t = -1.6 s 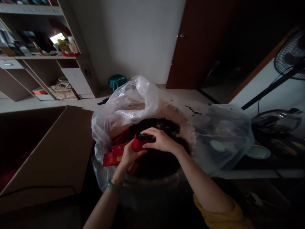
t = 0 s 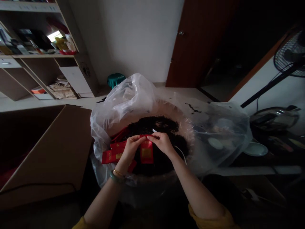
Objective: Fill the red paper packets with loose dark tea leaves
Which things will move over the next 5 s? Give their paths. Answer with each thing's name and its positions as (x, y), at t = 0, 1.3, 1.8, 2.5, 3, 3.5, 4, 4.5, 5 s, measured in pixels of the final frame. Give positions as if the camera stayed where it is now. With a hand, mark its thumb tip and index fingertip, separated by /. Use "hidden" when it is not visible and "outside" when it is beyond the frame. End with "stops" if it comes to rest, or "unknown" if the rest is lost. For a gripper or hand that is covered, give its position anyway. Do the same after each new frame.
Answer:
red paper tea packet: (146, 150) (142, 148) (140, 149) (141, 153) (141, 154) (142, 154) (140, 152) (134, 153) (132, 153)
black handheld heat sealer: (155, 132) (156, 131) (152, 132) (146, 141) (146, 140) (146, 140) (146, 141) (140, 142) (138, 141)
left hand: (146, 137)/(146, 140) (148, 149)/(146, 147) (147, 148)/(144, 146) (148, 150)/(144, 150) (149, 149)/(146, 150) (149, 150)/(147, 148) (125, 133)/(126, 133) (118, 135)/(117, 137) (115, 136)/(117, 136)
right hand: (147, 136)/(147, 138) (158, 140)/(157, 133) (151, 136)/(153, 132) (144, 145)/(144, 139) (145, 144)/(146, 138) (146, 143)/(147, 139) (145, 144)/(146, 140) (138, 145)/(140, 142) (137, 144)/(139, 140)

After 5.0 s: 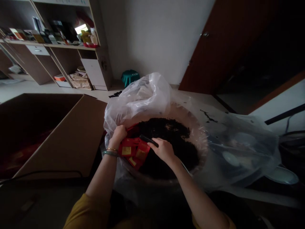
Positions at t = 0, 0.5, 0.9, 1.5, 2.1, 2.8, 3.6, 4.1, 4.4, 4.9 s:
red paper tea packet: (142, 151) (143, 156) (143, 159) (143, 158) (144, 162) stops
red paper tea packet: hidden hidden hidden (132, 128) (132, 127) (154, 147) (155, 147) (155, 147) (158, 151) (155, 154)
black handheld heat sealer: (149, 141) (164, 135) (170, 139) (169, 136) stops
left hand: (126, 131)/(127, 132) (130, 129)/(129, 130) (147, 146)/(148, 147) (134, 130)/(135, 129) (125, 126)/(125, 127) (150, 146)/(153, 144) (151, 147)/(153, 145) (148, 143)/(150, 140) (151, 147)/(153, 143) (148, 143)/(151, 144)
right hand: (148, 143)/(150, 140) (161, 138)/(163, 136) (167, 142)/(171, 138) (147, 144)/(145, 145) (149, 144)/(146, 142) (162, 146)/(158, 141) (160, 143)/(162, 148) (161, 145)/(163, 154) (158, 154)/(153, 150) (162, 150)/(151, 150)

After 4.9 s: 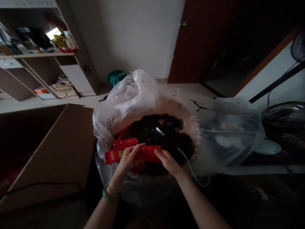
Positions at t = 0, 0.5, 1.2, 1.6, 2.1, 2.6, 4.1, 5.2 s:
red paper tea packet: (148, 153) (148, 154) (135, 145) (136, 143) (137, 143) (141, 139) (141, 135) (144, 136)
left hand: (140, 144)/(145, 143) (145, 156)/(147, 145) (138, 148)/(133, 138) (139, 147)/(133, 137) (141, 147)/(136, 136) (143, 142)/(140, 133) (145, 137)/(139, 127) (147, 139)/(144, 128)
right hand: (154, 148)/(144, 150) (151, 149)/(139, 154) (141, 140)/(145, 126) (140, 146)/(140, 135) (142, 143)/(142, 140) (147, 120)/(148, 122) (154, 148)/(150, 141) (147, 129)/(144, 130)

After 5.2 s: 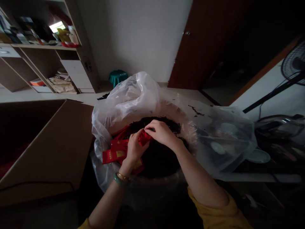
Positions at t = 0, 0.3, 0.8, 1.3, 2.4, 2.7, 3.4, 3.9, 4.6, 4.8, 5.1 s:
red paper tea packet: (144, 137) (143, 138) (143, 138) (142, 137) (148, 142) (146, 143) (144, 144) (145, 147) (149, 149) (149, 147) (152, 154)
left hand: (147, 140)/(144, 129) (146, 140)/(144, 130) (142, 142)/(146, 132) (145, 141)/(143, 131) (145, 140)/(144, 141) (150, 145)/(146, 138) (152, 149)/(147, 145) (153, 150)/(146, 148) (155, 144)/(153, 144) (155, 143)/(151, 144) (160, 152)/(155, 149)
right hand: (147, 130)/(144, 131) (149, 133)/(146, 135) (150, 132)/(144, 133) (145, 133)/(147, 130) (145, 130)/(145, 133) (143, 132)/(144, 134) (143, 140)/(142, 138) (144, 147)/(146, 149) (149, 138)/(149, 139) (149, 142)/(150, 138) (151, 141)/(155, 144)

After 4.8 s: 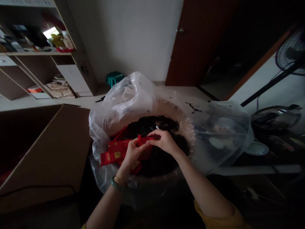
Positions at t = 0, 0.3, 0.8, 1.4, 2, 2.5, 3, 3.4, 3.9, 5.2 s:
red paper tea packet: (145, 147) (148, 154) (149, 152) (148, 153) (148, 152) (145, 148) (145, 150) (145, 151) (146, 152) (144, 143)
left hand: (151, 143)/(147, 144) (156, 151)/(151, 148) (153, 146)/(151, 143) (155, 151)/(154, 150) (148, 143)/(149, 145) (145, 146)/(144, 143) (146, 149)/(143, 147) (146, 153)/(143, 153) (143, 149)/(142, 150) (144, 136)/(141, 136)
right hand: (145, 142)/(146, 137) (146, 141)/(151, 143) (150, 141)/(152, 140) (149, 142)/(149, 143) (150, 142)/(151, 142) (150, 143)/(149, 142) (151, 147)/(151, 149) (148, 149)/(147, 151) (147, 146)/(148, 149) (146, 136)/(146, 137)

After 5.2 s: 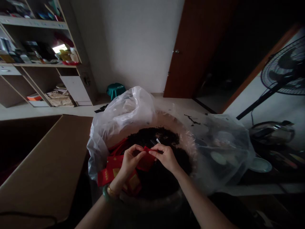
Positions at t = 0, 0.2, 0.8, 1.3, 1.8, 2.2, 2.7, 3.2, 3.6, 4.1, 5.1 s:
red paper tea packet: (146, 159) (147, 164) (144, 160) (144, 160) (143, 160) (144, 165) (144, 165) (144, 165) (142, 167) (142, 168) (129, 171)
black handheld heat sealer: (158, 141) (158, 141) (158, 141) (159, 145) (158, 141) (149, 154) (150, 154) (151, 154) (149, 155) (149, 155) (158, 148)
left hand: (146, 152)/(143, 151) (147, 153)/(144, 153) (150, 157)/(150, 156) (150, 157)/(150, 155) (149, 157)/(150, 156) (152, 161)/(150, 161) (152, 162)/(151, 162) (150, 157)/(151, 159) (146, 154)/(147, 153) (146, 153)/(147, 154) (125, 152)/(121, 151)
right hand: (148, 152)/(149, 153) (148, 151)/(148, 153) (155, 143)/(152, 140) (159, 149)/(160, 145) (157, 146)/(156, 138) (148, 158)/(148, 154) (149, 158)/(149, 152) (151, 156)/(150, 152) (150, 158)/(148, 155) (148, 157)/(149, 157) (155, 152)/(158, 146)

